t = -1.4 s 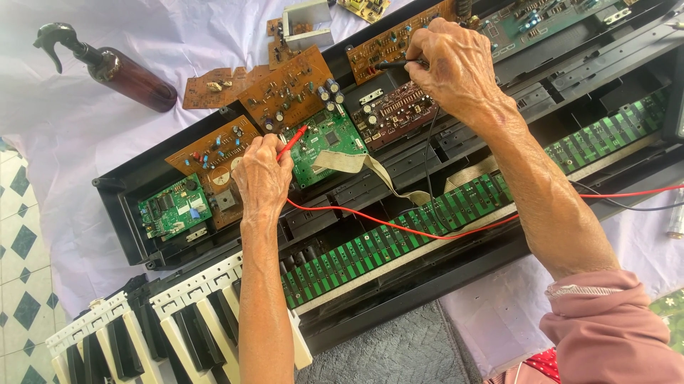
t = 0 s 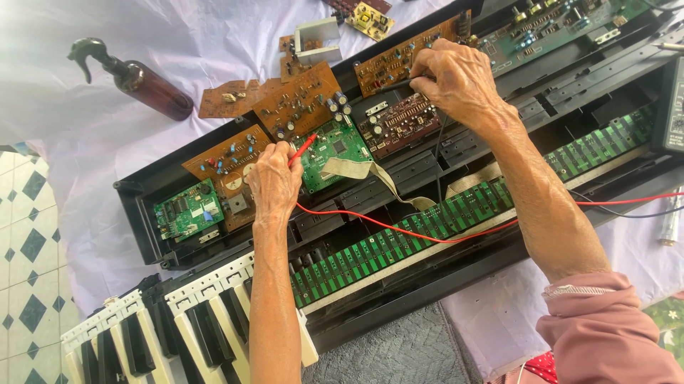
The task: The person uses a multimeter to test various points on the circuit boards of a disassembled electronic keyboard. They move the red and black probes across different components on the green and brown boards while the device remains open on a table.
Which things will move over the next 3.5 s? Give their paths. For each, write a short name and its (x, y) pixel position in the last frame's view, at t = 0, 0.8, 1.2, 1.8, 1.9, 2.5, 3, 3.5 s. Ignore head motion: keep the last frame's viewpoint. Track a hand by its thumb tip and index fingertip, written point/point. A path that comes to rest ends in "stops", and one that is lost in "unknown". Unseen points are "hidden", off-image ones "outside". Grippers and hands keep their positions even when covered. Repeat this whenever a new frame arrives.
red multimeter probe: (301, 150) (303, 150) (303, 147) (271, 133) (274, 136) (279, 134) (273, 128) (472, 101)
black multimeter probe: (411, 80) (416, 86) (407, 82) (337, 94) (326, 96) (335, 91) (596, 107) outside
left hand: (295, 159)/(291, 161) (298, 160)/(295, 161) (296, 159)/(293, 160) (268, 149)/(266, 149) (270, 150)/(269, 150) (275, 152)/(274, 152) (274, 144)/(269, 144) (426, 115)/(424, 115)
right hand: (414, 82)/(420, 77) (423, 85)/(425, 80) (419, 83)/(423, 80) (354, 94)/(356, 89) (345, 95)/(347, 89) (359, 95)/(363, 88) (640, 126)/(619, 123) outside

